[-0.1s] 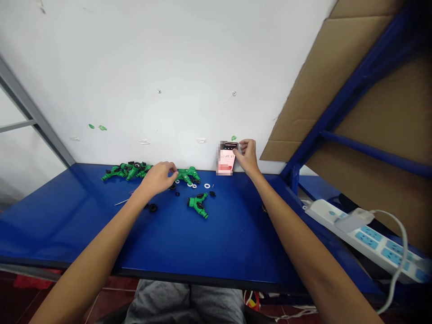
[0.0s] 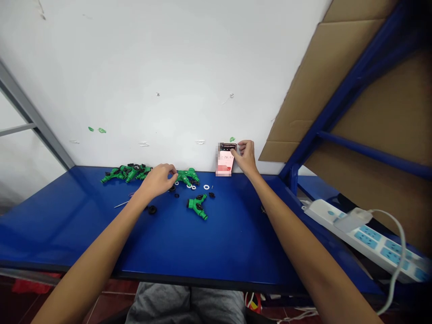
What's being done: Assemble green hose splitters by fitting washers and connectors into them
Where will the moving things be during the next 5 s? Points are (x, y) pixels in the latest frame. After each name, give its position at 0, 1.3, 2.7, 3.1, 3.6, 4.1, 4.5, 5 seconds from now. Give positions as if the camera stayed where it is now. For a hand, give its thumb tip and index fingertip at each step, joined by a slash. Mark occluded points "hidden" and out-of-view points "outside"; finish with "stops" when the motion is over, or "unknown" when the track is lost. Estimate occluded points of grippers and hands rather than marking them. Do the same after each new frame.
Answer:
green Y-shaped hose splitter: (198, 206) (198, 206) (198, 206) (198, 204) (202, 187) (203, 190) (200, 187) (199, 188)
left hand: (176, 175)/(176, 176) (175, 179)/(175, 180) (173, 186)/(164, 190) (171, 185)/(161, 191) (196, 188)/(199, 179) (200, 194)/(204, 185) (193, 187)/(198, 181) (194, 190)/(194, 183)
right hand: (233, 151)/(239, 145) (235, 148)/(243, 144) (199, 206)/(193, 190) (199, 214)/(194, 200) (199, 198)/(197, 180) (196, 201)/(195, 190) (198, 196)/(198, 182) (203, 184)/(200, 180)

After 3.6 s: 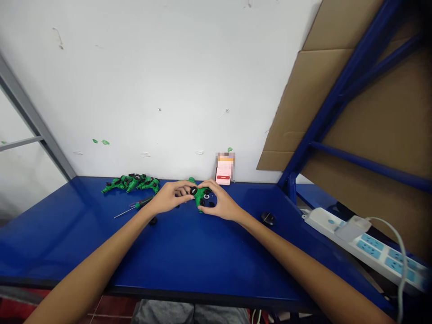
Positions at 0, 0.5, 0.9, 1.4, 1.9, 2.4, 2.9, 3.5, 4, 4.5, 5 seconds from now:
green Y-shaped hose splitter: (200, 196) (202, 199) (199, 195) (197, 196) (144, 162) (129, 178) stops
left hand: (195, 198)/(198, 189) (199, 204)/(203, 195) (192, 197)/(197, 190) (193, 199)/(194, 192) (138, 161)/(138, 162) (126, 173)/(124, 176) (161, 180)/(162, 182) (171, 193)/(170, 197) (169, 187)/(168, 192) stops
right hand: (198, 207)/(197, 190) (195, 210)/(194, 199) (197, 206)/(197, 192) (202, 194)/(199, 189) (206, 197)/(199, 189) (206, 198)/(200, 197) (204, 202)/(201, 198) (223, 169)/(227, 165) (231, 158)/(234, 155) (227, 160)/(234, 155) (227, 162)/(234, 155)

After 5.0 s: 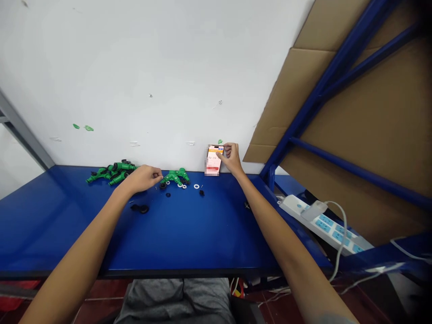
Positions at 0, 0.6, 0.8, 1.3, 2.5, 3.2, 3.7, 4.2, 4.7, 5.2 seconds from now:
left hand: (162, 178)/(160, 183) (169, 189)/(170, 190) (169, 194)/(170, 193) (166, 195)/(170, 195) (167, 195)/(169, 195) (168, 194)/(169, 194) (169, 192)/(170, 194) (173, 190)/(167, 192) (171, 188)/(170, 191) (171, 186)/(173, 189)
right hand: (218, 154)/(224, 147) (206, 191)/(202, 189) (207, 193)/(202, 189) (203, 197)/(200, 193) stops

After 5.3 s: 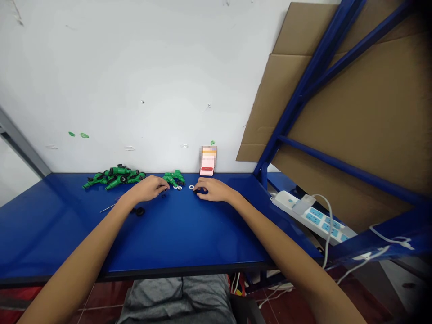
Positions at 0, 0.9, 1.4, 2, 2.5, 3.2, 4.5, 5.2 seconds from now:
left hand: (167, 187)/(170, 191) (166, 191)/(164, 194) (168, 189)/(167, 193) (163, 192)/(164, 192) (166, 191)/(169, 193) (166, 191)/(168, 194) (174, 198)/(173, 200) (174, 192)/(170, 195)

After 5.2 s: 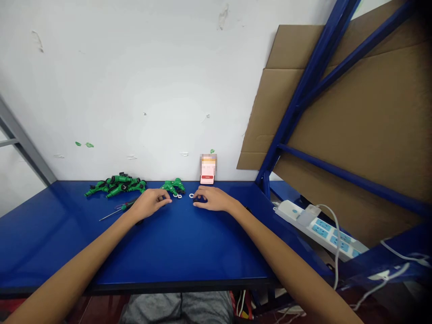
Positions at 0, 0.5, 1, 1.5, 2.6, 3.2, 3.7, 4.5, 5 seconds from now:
right hand: (195, 205)/(194, 200) (194, 203)/(194, 199) (215, 172)/(214, 173) (216, 152)/(219, 155) (215, 162)/(218, 155) (214, 164)/(217, 157) (213, 163)/(216, 157) (215, 164)/(217, 157) (217, 153)/(218, 154)

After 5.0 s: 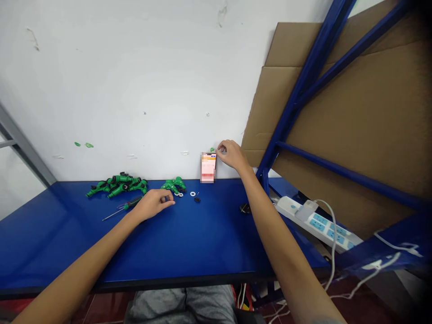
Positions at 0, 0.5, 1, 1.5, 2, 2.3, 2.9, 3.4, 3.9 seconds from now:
left hand: (175, 202)/(172, 203) (173, 201)/(173, 201) (166, 194)/(169, 194) (171, 201)/(171, 202) (172, 198)/(176, 199) (164, 195)/(169, 196) (167, 204)/(166, 205) (172, 203)/(176, 202) (174, 200)/(173, 199)
right hand: (217, 151)/(219, 152) (198, 199)/(195, 196) (198, 202)/(194, 203) (189, 212)/(184, 208) (190, 208)/(183, 207) (188, 210)/(182, 204) stops

